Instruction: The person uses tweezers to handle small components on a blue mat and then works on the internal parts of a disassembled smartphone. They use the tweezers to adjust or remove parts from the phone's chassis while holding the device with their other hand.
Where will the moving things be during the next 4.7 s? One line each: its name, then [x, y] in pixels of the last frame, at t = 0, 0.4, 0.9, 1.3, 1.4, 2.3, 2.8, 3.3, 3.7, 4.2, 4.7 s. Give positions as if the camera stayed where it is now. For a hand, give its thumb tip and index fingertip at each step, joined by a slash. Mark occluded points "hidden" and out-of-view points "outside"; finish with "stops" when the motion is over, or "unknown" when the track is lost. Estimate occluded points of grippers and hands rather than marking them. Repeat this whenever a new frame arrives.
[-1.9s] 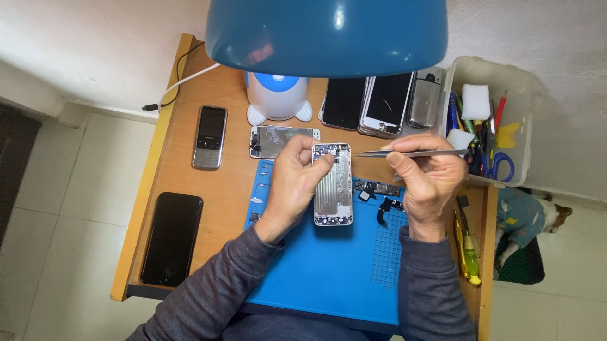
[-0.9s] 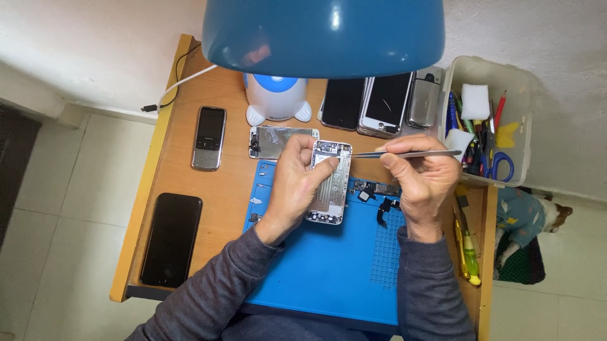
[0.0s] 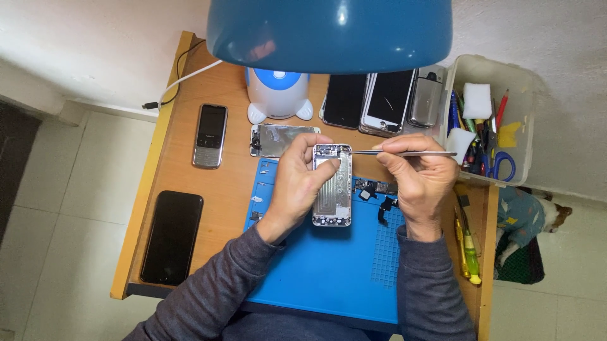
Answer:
silver smartphone chassis: [332, 186] [332, 186] [329, 189] [328, 188] [328, 187] [330, 186] [339, 186] [338, 181] [334, 177] [334, 175] [339, 173]
metal tweezers: [399, 153] [399, 153] [399, 154] [399, 154] [400, 154] [404, 154] [421, 149] [421, 148] [415, 151] [413, 152] [410, 156]
left hand: [337, 161]/[329, 139] [338, 161]/[332, 139] [334, 155]/[336, 145] [332, 153]/[333, 143] [332, 149]/[333, 141] [334, 151]/[334, 144] [338, 166]/[336, 140] [340, 164]/[335, 135] [337, 159]/[329, 130] [334, 155]/[327, 127] [310, 140]/[328, 126]
right hand: [379, 149]/[389, 147] [380, 149]/[390, 147] [378, 150]/[388, 148] [379, 150]/[389, 148] [378, 150]/[388, 147] [383, 150]/[393, 148] [402, 145]/[413, 144] [403, 144]/[413, 143] [395, 145]/[404, 145] [396, 148]/[404, 146] [390, 153]/[398, 148]

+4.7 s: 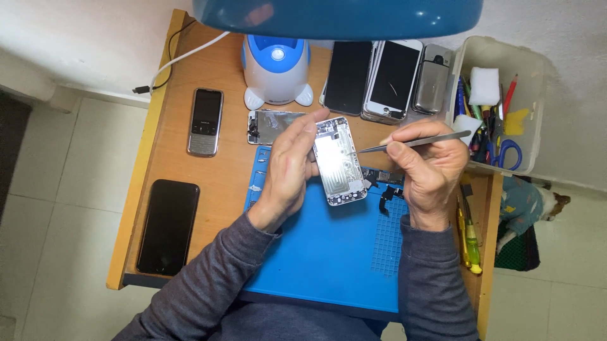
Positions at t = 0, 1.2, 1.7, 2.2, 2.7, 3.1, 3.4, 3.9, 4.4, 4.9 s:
silver smartphone chassis: [339, 161] [339, 163] [341, 164] [341, 161] [342, 161] [343, 163] [335, 169] [300, 168] stops
left hand: [309, 126]/[327, 111] [310, 126]/[328, 111] [308, 125]/[330, 112] [323, 144]/[334, 114] [321, 150]/[331, 117] [324, 148]/[334, 116] [318, 141]/[335, 113] [293, 125]/[331, 107] [299, 129]/[336, 111] [300, 128]/[341, 114]
right hand: [392, 140]/[401, 135] [381, 144]/[392, 139] [395, 142]/[406, 139] [400, 141]/[409, 139] [404, 141]/[412, 138] [407, 141]/[415, 139] [408, 142]/[417, 138] [407, 144]/[414, 139] [405, 143]/[411, 138] [402, 143]/[408, 139]

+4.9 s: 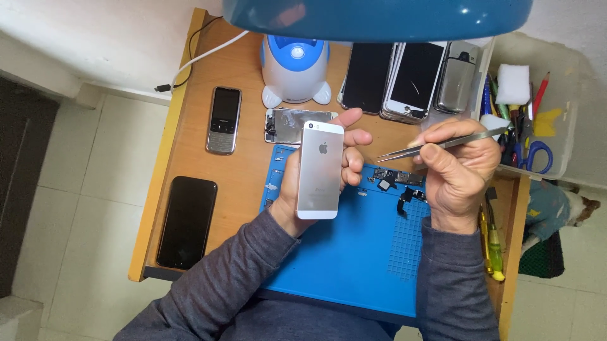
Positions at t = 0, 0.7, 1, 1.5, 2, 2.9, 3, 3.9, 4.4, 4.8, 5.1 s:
silver smartphone chassis: [321, 170] [353, 188] [360, 183] [365, 182] [352, 225] [335, 235] stops
metal tweezers: [440, 146] [458, 142] [459, 143] [457, 144] [466, 165] [440, 301] [438, 298] [408, 240] [393, 224] [393, 222] [390, 218]
left hand: [318, 127]/[360, 113] [345, 150]/[369, 133] [343, 145]/[365, 128] [343, 154]/[363, 133] [332, 199]/[351, 171] [325, 237]/[333, 219] [323, 234]/[336, 216] [329, 234]/[336, 225] stops
right hand: [424, 143]/[430, 139] [447, 141]/[450, 137] [447, 140]/[450, 137] [445, 140]/[453, 136] [444, 164]/[455, 158] [418, 287]/[423, 280] [416, 285]/[421, 278] [386, 231]/[391, 228] [376, 216]/[377, 214] [376, 215]/[378, 213] [371, 212]/[373, 209]

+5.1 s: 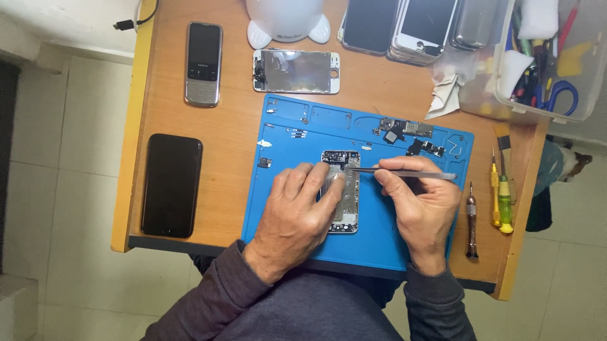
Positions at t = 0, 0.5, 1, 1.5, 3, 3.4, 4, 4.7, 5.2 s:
metal tweezers: [400, 172] [398, 171] [398, 170] [401, 171] [436, 248] [437, 247] [438, 248] [437, 250] [443, 253]
left hand: [334, 193]/[341, 179] [336, 192]/[342, 175] [335, 192]/[343, 175] [335, 192]/[343, 175] [327, 227]/[321, 212] [340, 200]/[337, 171] [341, 196]/[342, 170] [340, 198]/[348, 169] [334, 220]/[331, 198]
right hand: [379, 166]/[382, 163] [377, 166]/[381, 162] [377, 165]/[381, 160] [383, 165]/[387, 161] [418, 239]/[422, 229] [418, 239]/[421, 230] [419, 240]/[423, 231] [418, 240]/[422, 231] [426, 242]/[430, 234]

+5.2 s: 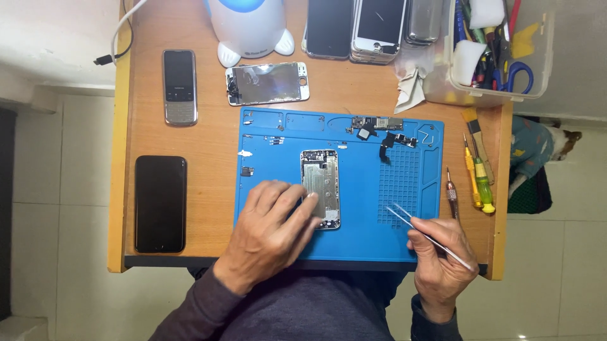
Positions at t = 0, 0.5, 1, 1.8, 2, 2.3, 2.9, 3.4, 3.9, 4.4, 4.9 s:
metal tweezers: [431, 238] [441, 237] [419, 207] [327, 128] [323, 128] [325, 122] [324, 124] [320, 124] [319, 129] [408, 170] [423, 187]
tiny black and silver phone component: [281, 127] [281, 127] [281, 127] [281, 127] [281, 127] [281, 127] [281, 127] [285, 131] [286, 135] [357, 168] [357, 168]
left hand: [320, 217]/[315, 196] [323, 231]/[322, 206] [367, 281]/[368, 262] [417, 299]/[420, 298] [373, 245]/[341, 231] [352, 228]/[320, 211] [368, 170]/[354, 158] [386, 250]/[371, 233] [461, 295]/[461, 294] [423, 310]/[428, 320] [432, 318]/[427, 319]
right hand: [414, 230]/[417, 221] [437, 238]/[440, 216] [406, 201]/[405, 192] [306, 128]/[306, 124] [303, 130]/[302, 124] [304, 127]/[304, 123] [310, 123]/[310, 122] [305, 125]/[306, 122] [306, 128]/[308, 124] [390, 167]/[394, 163] [407, 183]/[410, 179]

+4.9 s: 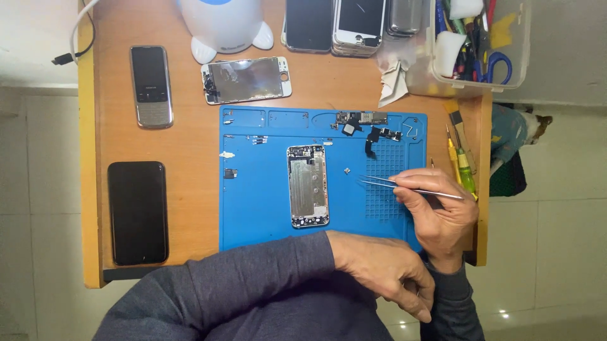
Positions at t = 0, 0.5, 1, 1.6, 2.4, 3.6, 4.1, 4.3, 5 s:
metal tweezers: [412, 189] [400, 187] [397, 185] [412, 175] [401, 181] [396, 174] [388, 195] [402, 185] [398, 180]
left hand: [426, 318]/[420, 317] [426, 317]/[421, 317] [426, 317]/[419, 316] [427, 317]/[422, 316] [426, 316]/[422, 317] [425, 316]/[421, 317] [424, 318]/[421, 318] [425, 318]/[424, 319] [358, 222]/[354, 215]
right hand: [396, 185]/[399, 181] [384, 185]/[388, 179] [381, 182]/[386, 176] [401, 171]/[402, 168] [389, 178]/[391, 174] [386, 170]/[388, 166] [370, 193]/[376, 187] [388, 181]/[392, 178] [390, 177]/[389, 174]

